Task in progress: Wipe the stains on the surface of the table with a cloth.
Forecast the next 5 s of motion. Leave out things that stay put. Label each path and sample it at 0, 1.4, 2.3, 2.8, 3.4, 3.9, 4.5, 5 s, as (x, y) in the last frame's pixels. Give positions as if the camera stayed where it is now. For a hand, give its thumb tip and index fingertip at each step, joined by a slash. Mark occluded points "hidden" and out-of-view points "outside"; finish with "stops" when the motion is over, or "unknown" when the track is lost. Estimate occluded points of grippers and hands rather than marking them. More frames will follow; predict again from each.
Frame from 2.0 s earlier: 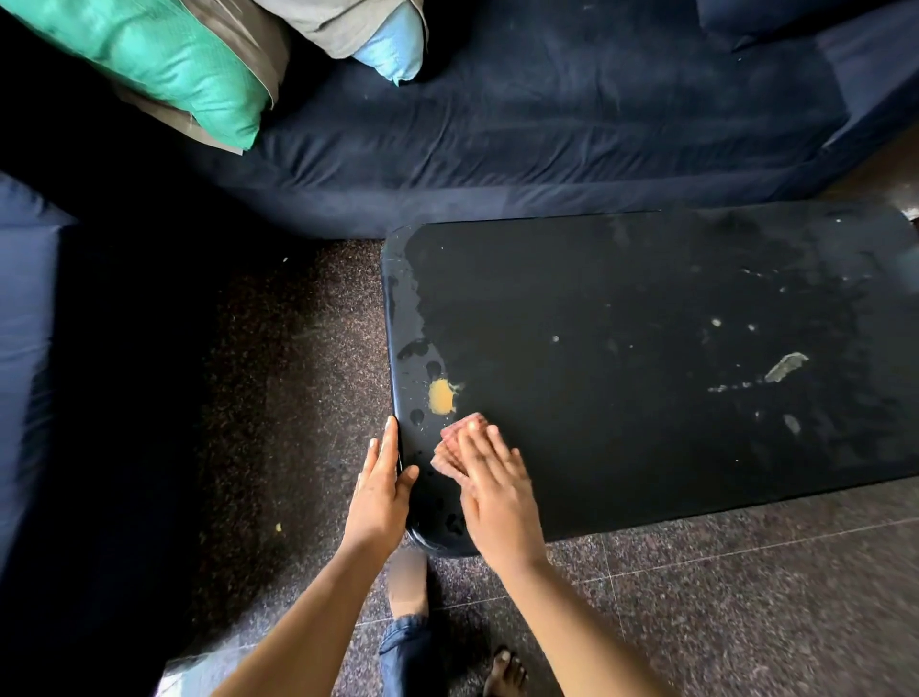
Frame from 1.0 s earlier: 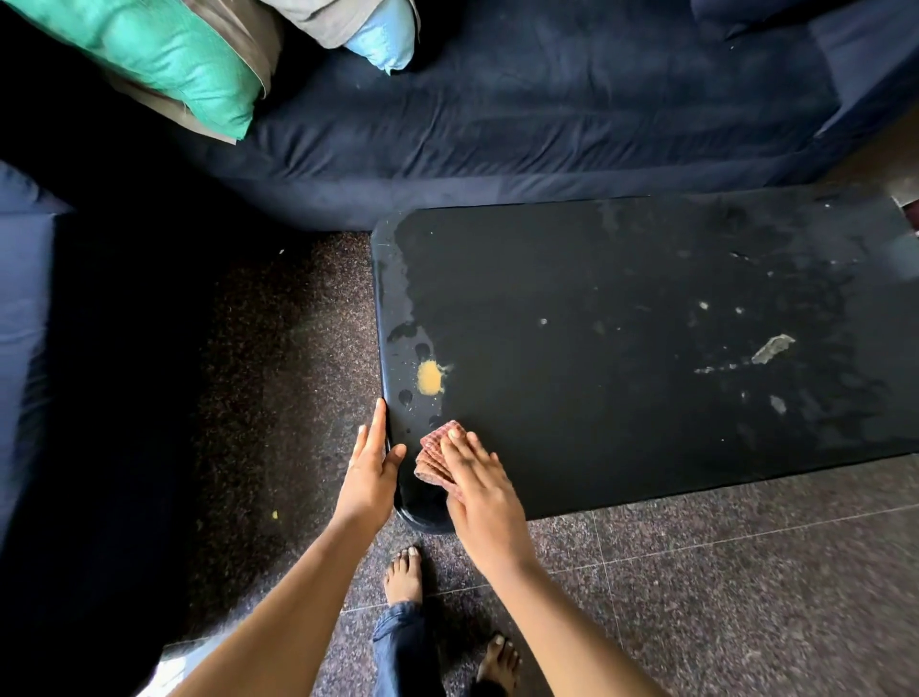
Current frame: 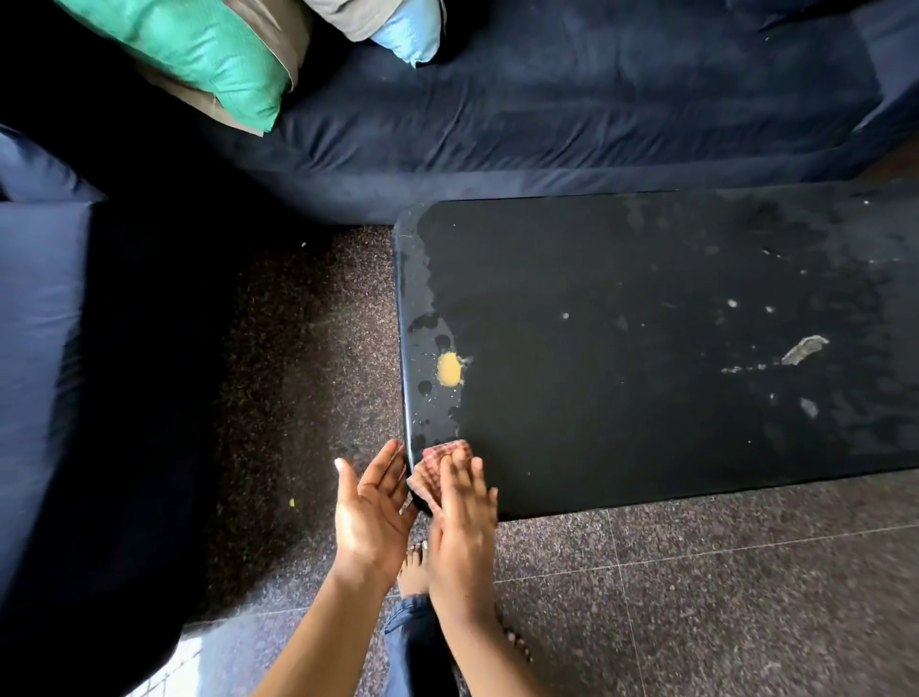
red checkered cloth: (437, 469) (437, 432) (406, 305) (397, 268) (392, 234) (503, 174) (450, 195) (584, 177)
left hand: (342, 456)/(401, 441) (337, 398)/(389, 391) (344, 343)/(390, 344) (354, 304)/(390, 315) (374, 263)/(403, 277) (383, 264)/(408, 272) (380, 260)/(412, 269) (381, 250)/(414, 262)
right hand: (440, 508)/(449, 453) (470, 448)/(422, 447) (433, 331)/(393, 313) (420, 290)/(389, 277) (414, 254)/(380, 241) (502, 159)/(497, 149) (446, 212)/(452, 210) (579, 194)/(577, 200)

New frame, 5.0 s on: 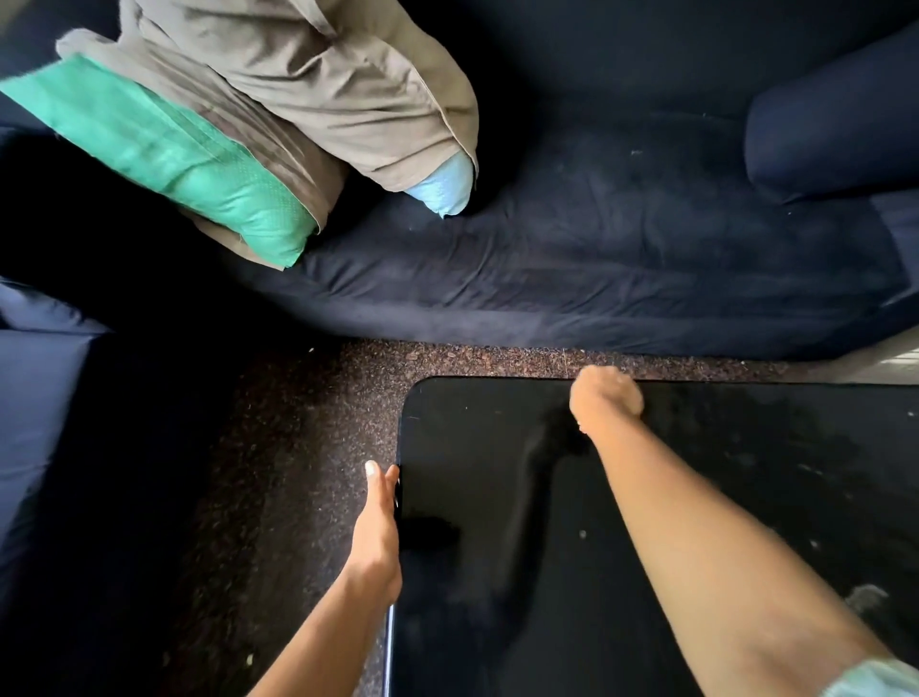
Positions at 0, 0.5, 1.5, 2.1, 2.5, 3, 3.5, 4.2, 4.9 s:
red checkered cloth: (609, 374) (471, 416) (433, 381) (413, 433) (398, 659) outside outside (640, 594) (632, 637)
left hand: (380, 460)/(417, 457) (355, 455)/(407, 462) (336, 472)/(395, 476) (314, 537)/(379, 539) (297, 630)/(376, 629) outside/(379, 695) outside outside/(463, 694) outside
right hand: (603, 394)/(599, 392) (425, 402)/(429, 389) (448, 378)/(441, 375) (428, 439)/(420, 434) (402, 681)/(409, 664) outside outside (675, 600)/(650, 613) (667, 646)/(644, 632)

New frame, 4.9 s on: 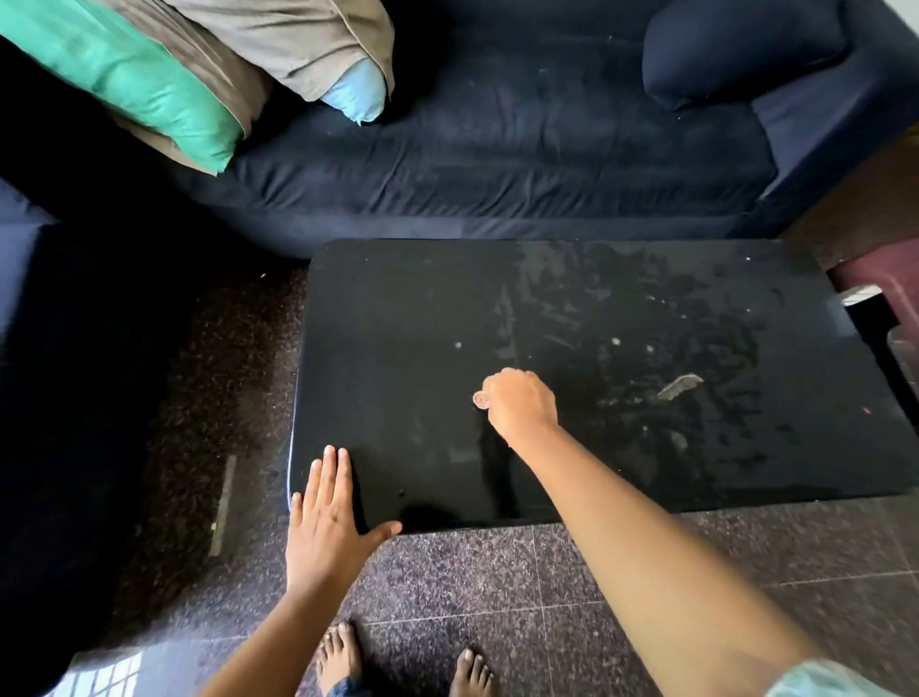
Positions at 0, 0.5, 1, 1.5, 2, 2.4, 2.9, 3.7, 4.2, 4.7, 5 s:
red checkered cloth: (482, 398) (464, 429) (330, 544) (407, 455) (412, 369) (348, 452) (330, 443) (444, 295) (448, 322) (411, 374) (418, 478)
left hand: (400, 514)/(330, 445) (358, 534)/(279, 464) (331, 533)/(277, 461) (332, 542)/(279, 462) (332, 511)/(297, 439) (266, 402)/(297, 404) (278, 395)/(306, 406) (328, 375)/(313, 364) (386, 392)/(373, 338) (375, 390)/(360, 342) (359, 421)/(359, 404)
right hand: (506, 398)/(494, 397) (468, 432)/(470, 440) (334, 547)/(338, 560) (399, 486)/(397, 476) (419, 377)/(417, 371) (325, 426)/(334, 450) (316, 412)/(316, 425) (462, 296)/(447, 296) (432, 309)/(437, 315) (424, 366)/(418, 371) (403, 468)/(391, 451)

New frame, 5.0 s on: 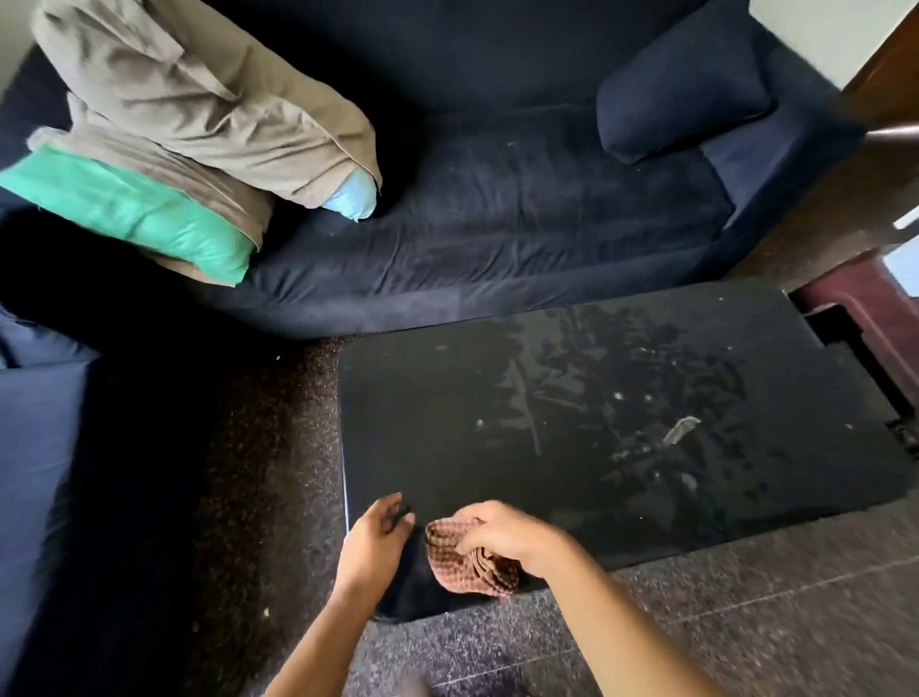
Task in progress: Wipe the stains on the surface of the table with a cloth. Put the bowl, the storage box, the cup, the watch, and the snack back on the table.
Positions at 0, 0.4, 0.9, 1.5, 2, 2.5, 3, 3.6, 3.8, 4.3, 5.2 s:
red checkered cloth: (468, 560) (675, 462) outside outside outside stops
plastic storage box with compartments: hidden outside outside outside outside outside outside outside outside (883, 323) (440, 350)
white bowl with food bits: hidden outside outside outside outside outside outside outside outside outside (559, 390)
left hand: (411, 519)/(407, 500) (686, 457)/(669, 449) outside outside outside outside outside outside outside (897, 380)/(809, 284) (430, 394)/(389, 325)
right hand: (457, 558)/(443, 542) (700, 447)/(686, 431) outside outside outside outside outside outside outside outside (596, 385)/(606, 388)

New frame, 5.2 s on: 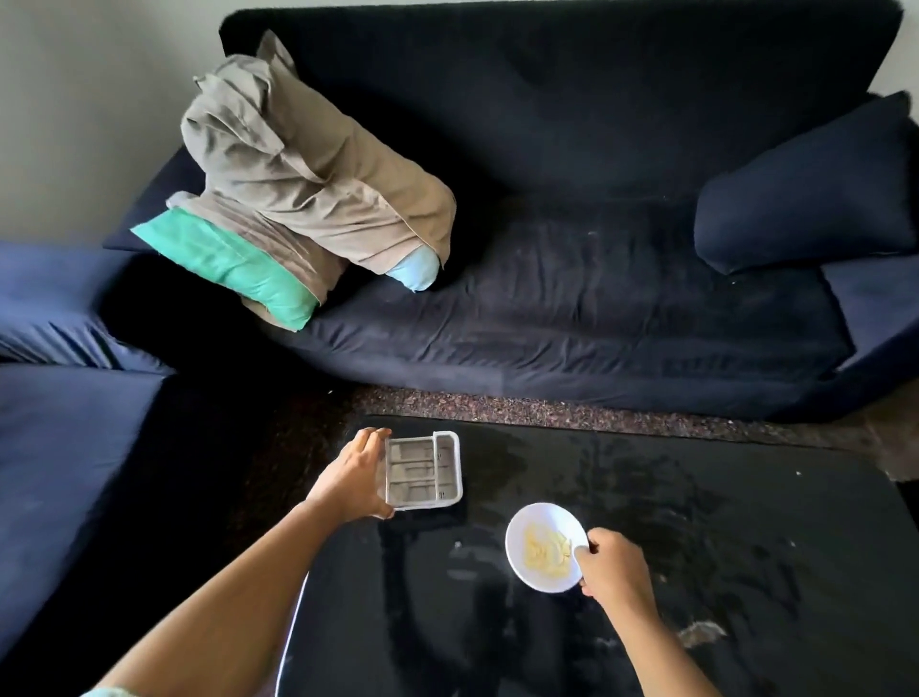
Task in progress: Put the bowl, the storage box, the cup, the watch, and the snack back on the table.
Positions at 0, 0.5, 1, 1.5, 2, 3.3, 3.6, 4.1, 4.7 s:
white bowl with food bits: (546, 546) (519, 529) (512, 498) (507, 494) stops
pale cup with handle: hidden hidden hidden hidden hidden outside outside outside (627, 602)
gold wristwatch: outside outside outside outside outside outside outside outside (779, 609)
left hand: (396, 517)/(382, 428) (411, 484)/(368, 423) (378, 466)/(383, 446) (375, 470)/(377, 452) (495, 490)/(494, 468) outside outside outside (647, 641)/(614, 560)
right hand: (589, 557)/(594, 569) (555, 538)/(561, 551) (544, 511)/(549, 522) (540, 498)/(542, 510) (611, 504)/(608, 500) outside outside outside (779, 630)/(778, 601)

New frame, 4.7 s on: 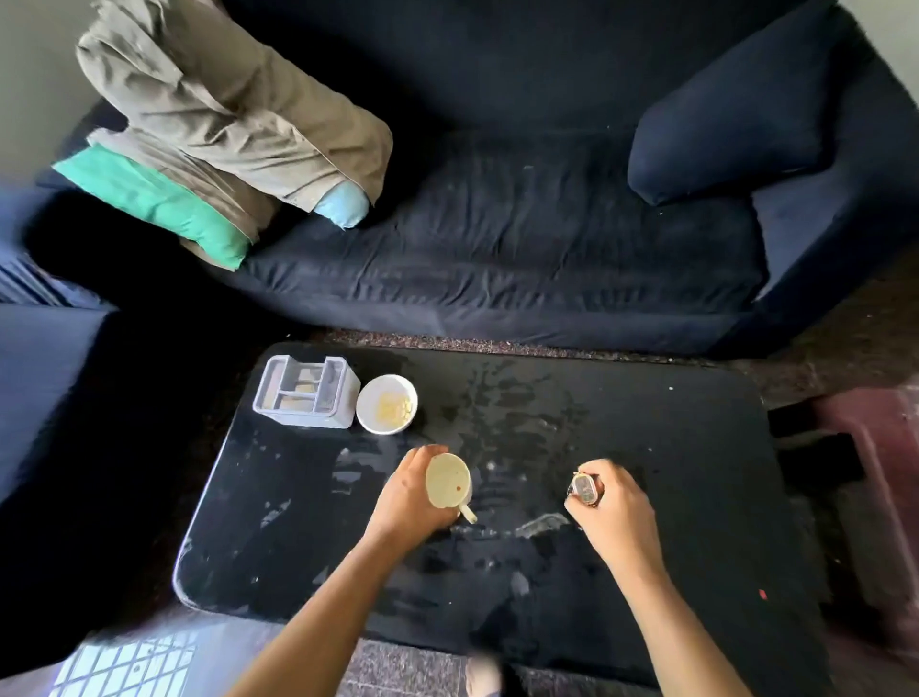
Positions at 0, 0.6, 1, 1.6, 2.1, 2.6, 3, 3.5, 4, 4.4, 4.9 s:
pale cup with handle: (447, 481) (452, 468) (458, 469) stops
gold wristwatch: (584, 489) (559, 489) (572, 485) (567, 474) (616, 435) (639, 411) (638, 405) (640, 403) (638, 404) (636, 405) (660, 403)
left hand: (461, 513)/(448, 449) (467, 492)/(448, 444) (492, 474)/(439, 453) (502, 489)/(461, 414) (584, 436)/(589, 436) (598, 413)/(604, 415) (581, 403)/(591, 401) (575, 403)/(584, 402) (577, 406)/(577, 406) (575, 402)/(572, 406) (625, 396)/(620, 394)
right hand: (577, 504)/(580, 481) (551, 502)/(555, 478) (563, 496)/(568, 473) (560, 489)/(558, 463) (614, 454)/(622, 430) (668, 419)/(667, 414) (688, 422)/(681, 411) (698, 418)/(690, 406) (691, 412)/(688, 406) (682, 413)/(694, 412) (754, 416)/(763, 414)

